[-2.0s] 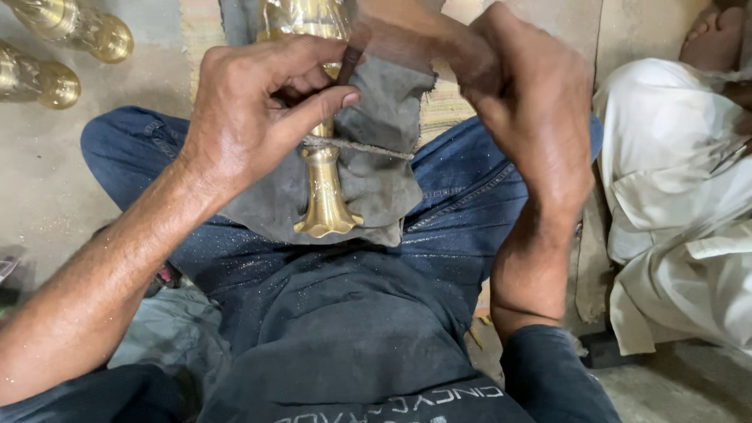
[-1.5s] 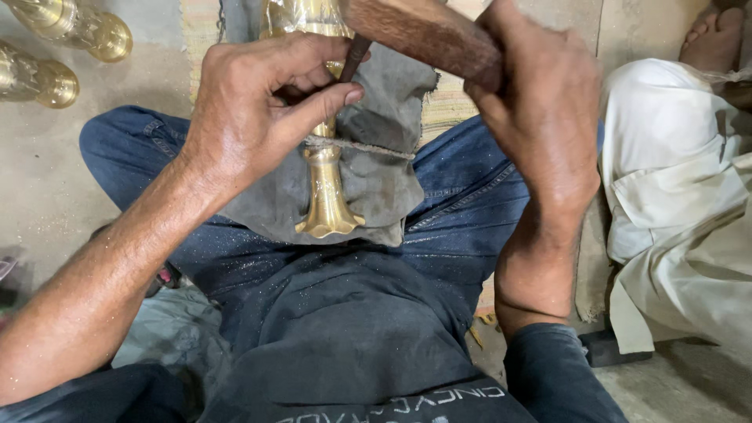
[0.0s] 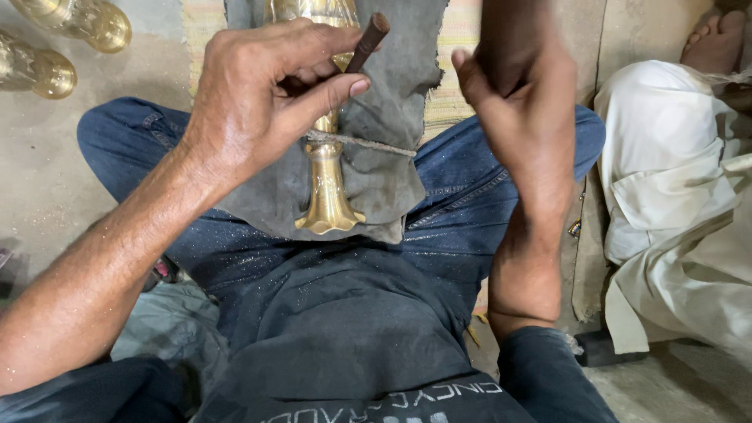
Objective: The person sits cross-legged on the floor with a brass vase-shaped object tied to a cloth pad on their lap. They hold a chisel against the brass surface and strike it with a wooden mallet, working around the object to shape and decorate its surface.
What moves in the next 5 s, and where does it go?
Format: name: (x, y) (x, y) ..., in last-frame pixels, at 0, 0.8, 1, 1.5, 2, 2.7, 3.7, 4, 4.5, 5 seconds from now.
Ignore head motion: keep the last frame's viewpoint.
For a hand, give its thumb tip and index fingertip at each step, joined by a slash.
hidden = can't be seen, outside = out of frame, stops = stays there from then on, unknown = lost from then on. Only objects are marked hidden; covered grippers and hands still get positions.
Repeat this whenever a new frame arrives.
wooden mallet: (511, 35) (454, 44) (446, 41) (460, 39) (516, 37) (453, 41) (520, 21) (436, 34) (446, 31) (518, 28)
right hand: (466, 67)/(495, 43) (466, 74)/(492, 55) (461, 71)/(493, 41) (474, 70)/(499, 50) (466, 69)/(502, 55) (470, 82)/(487, 40) (474, 57)/(512, 28) (464, 67)/(499, 20) (474, 69)/(498, 42) (460, 55)/(503, 21)

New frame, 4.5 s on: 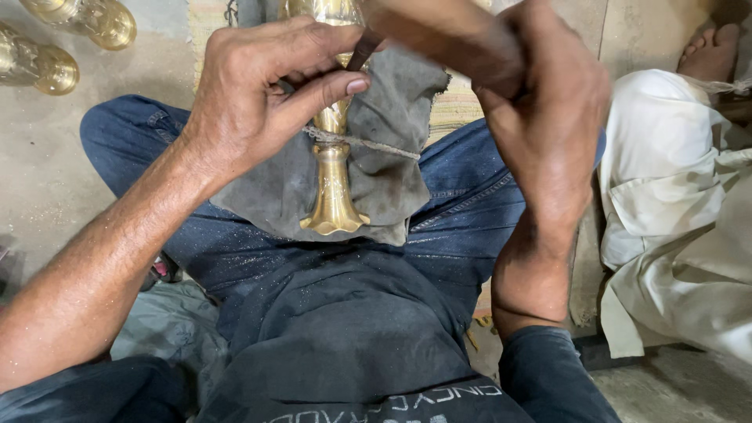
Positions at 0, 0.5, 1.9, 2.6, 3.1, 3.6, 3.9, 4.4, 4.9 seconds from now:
brass vase: (331, 115) (331, 115) (331, 115) (331, 115) (331, 115) (331, 115) (331, 115) (331, 115) (328, 90)
metal chisel: (358, 59) (362, 59) (363, 64) (359, 70) (355, 57) (350, 58) (356, 53) (357, 55) (221, 79)
wooden mallet: (456, 39) (527, 37) (515, 43) (452, 56) (514, 37) (445, 42) (490, 36) (528, 26) outside
left hand: (354, 88)/(353, 44) (352, 90)/(350, 48) (351, 89)/(360, 44) (346, 90)/(353, 48) (339, 82)/(337, 39) (346, 83)/(343, 39) (348, 86)/(350, 40) (347, 86)/(348, 45) (243, 83)/(221, 47)
right hand: (482, 76)/(507, 50) (469, 63)/(513, 30) (486, 71)/(524, 40) (494, 93)/(517, 61) (514, 60)/(554, 21) (483, 73)/(519, 32) (498, 73)/(529, 27) (471, 67)/(512, 18) (326, 71)/outside

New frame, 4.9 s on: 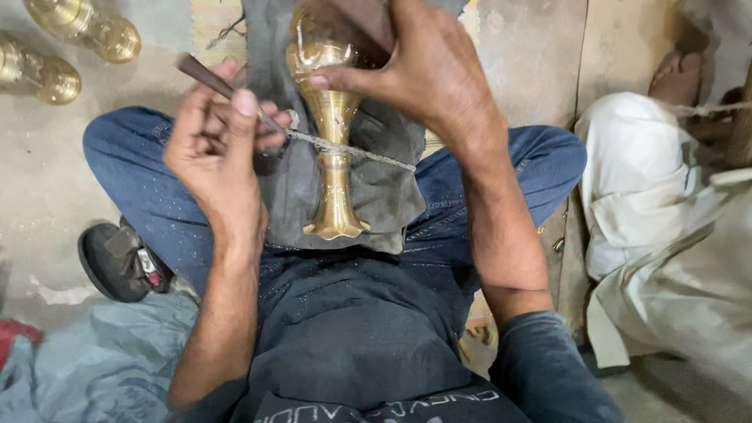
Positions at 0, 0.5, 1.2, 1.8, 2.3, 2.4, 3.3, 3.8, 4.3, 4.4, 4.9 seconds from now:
brass vase: (333, 106) (336, 101) (343, 96) (350, 114) stops
metal chisel: (233, 94) (271, 84) (317, 91) (317, 94) (318, 100) (318, 100) (321, 95) (323, 91) (322, 81) stops
wooden mallet: (362, 26) (381, 28) (385, 28) (374, 36) (362, 45) (377, 55) (383, 50) (379, 43) (460, 30) (391, 38) (384, 33)
left hand: (253, 97)/(233, 65) (300, 99)/(275, 67) (338, 97)/(311, 70) (336, 101)/(309, 97) (331, 106)/(306, 105) (332, 107)/(308, 107) (338, 100)/(318, 90) (341, 99)/(317, 68) stops
right hand: (330, 88)/(381, 15) (347, 82)/outside (365, 74)/(396, 2) unknown

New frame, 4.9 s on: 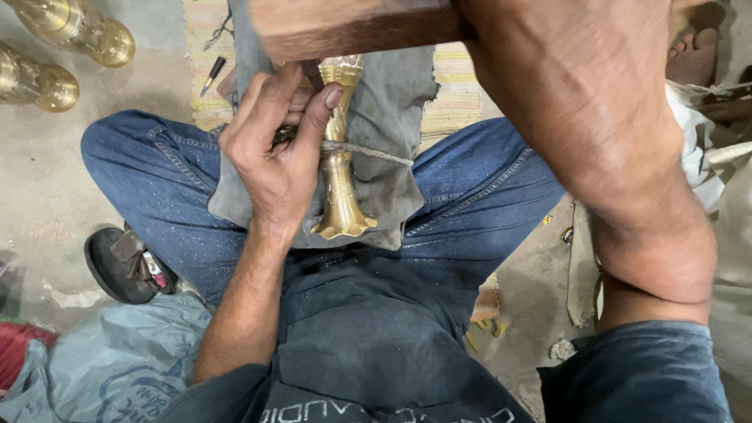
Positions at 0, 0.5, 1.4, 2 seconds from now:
wooden mallet: (370, 21) (362, 19) (374, 18) (462, 9)
right hand: (474, 28)/(493, 11) (473, 40)/(489, 26) (466, 17)/(490, 16) (466, 19)/(481, 13)

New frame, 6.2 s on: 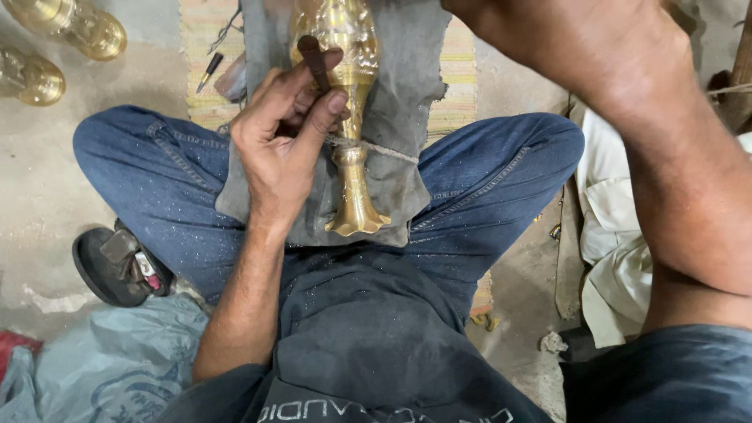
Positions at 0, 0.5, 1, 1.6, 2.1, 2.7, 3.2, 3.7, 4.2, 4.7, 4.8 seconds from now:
brass vase: (351, 103) (351, 103) (343, 94) (346, 92) (381, 112) stops
metal chisel: (318, 71) (314, 74) (256, 83) (283, 67) (316, 83) hidden hidden (320, 88) hidden hidden hidden
wooden mallet: hidden (361, 2) outside (368, 8) (392, 17) (388, 57) (393, 60) (395, 42) (406, 56) (398, 58) (388, 62)
left hand: (343, 100)/(326, 67) (337, 102)/(325, 63) (277, 93)/(254, 63) (314, 78)/(290, 56) (337, 88)/(307, 59) (330, 102)/(307, 97) (329, 101)/(305, 94) (328, 94)/(307, 84) (334, 95)/(313, 86) stops

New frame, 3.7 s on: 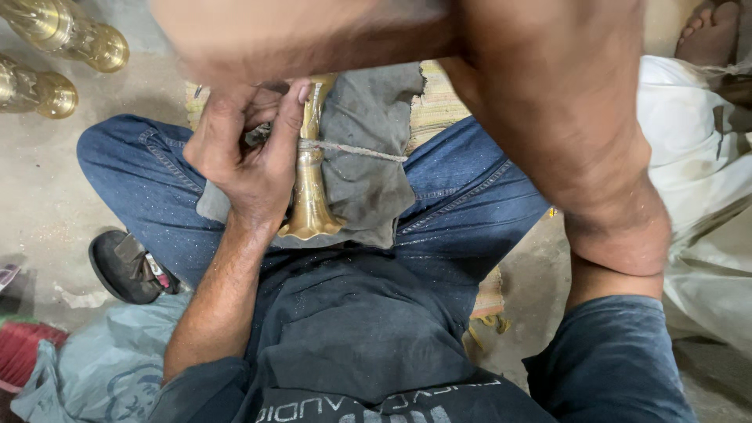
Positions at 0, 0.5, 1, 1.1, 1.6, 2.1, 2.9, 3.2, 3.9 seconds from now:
wooden mallet: (335, 33) (348, 48) (339, 51) (327, 55) (327, 44) (333, 49) (331, 63) (313, 79) (306, 59)
left hand: (291, 93)/(264, 84) (297, 93)/(269, 86) (294, 94)/(268, 92) (297, 90)/(267, 90) (297, 98)/(272, 88) (293, 97)/(266, 93) (299, 102)/(280, 96) stops
right hand: (473, 57)/(460, 7) (472, 62)/(463, 6) (485, 37)/outside (460, 52)/(457, 14) (477, 63)/(464, 26) (471, 76)/(467, 25) (479, 63)/(456, 22) (478, 56)/(446, 19) (468, 68)/(453, 16)

